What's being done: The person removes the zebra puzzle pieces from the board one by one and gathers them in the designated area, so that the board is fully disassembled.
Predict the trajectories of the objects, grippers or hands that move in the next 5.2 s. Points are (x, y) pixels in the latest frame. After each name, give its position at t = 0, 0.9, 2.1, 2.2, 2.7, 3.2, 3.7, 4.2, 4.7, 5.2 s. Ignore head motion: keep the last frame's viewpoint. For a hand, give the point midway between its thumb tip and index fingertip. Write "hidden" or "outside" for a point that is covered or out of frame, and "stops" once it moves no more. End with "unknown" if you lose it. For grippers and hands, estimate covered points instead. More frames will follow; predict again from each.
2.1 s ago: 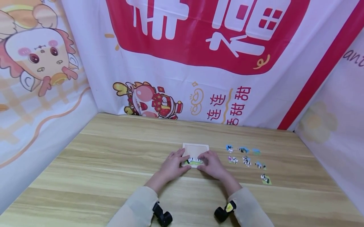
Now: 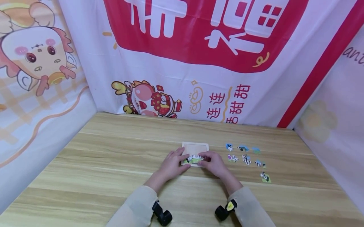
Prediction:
green puzzle edge piece with zebra legs: (195, 160) (230, 159) (252, 174) stops
right hand: (195, 159) (228, 157) (251, 173) (251, 173) (248, 172) (248, 171) (252, 164) (252, 161) (234, 149) (204, 148)

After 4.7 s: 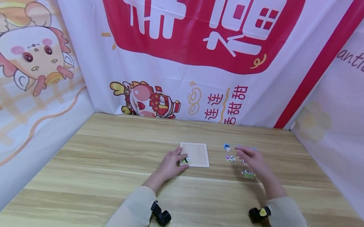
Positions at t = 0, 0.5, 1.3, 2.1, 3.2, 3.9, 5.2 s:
green puzzle corner piece with black mark: (186, 160) (186, 160) (186, 159) (186, 159) (186, 158) (193, 157) (234, 164)
right hand: (233, 149) (203, 148) (187, 159) (186, 158) (185, 158) (191, 157) (234, 164)

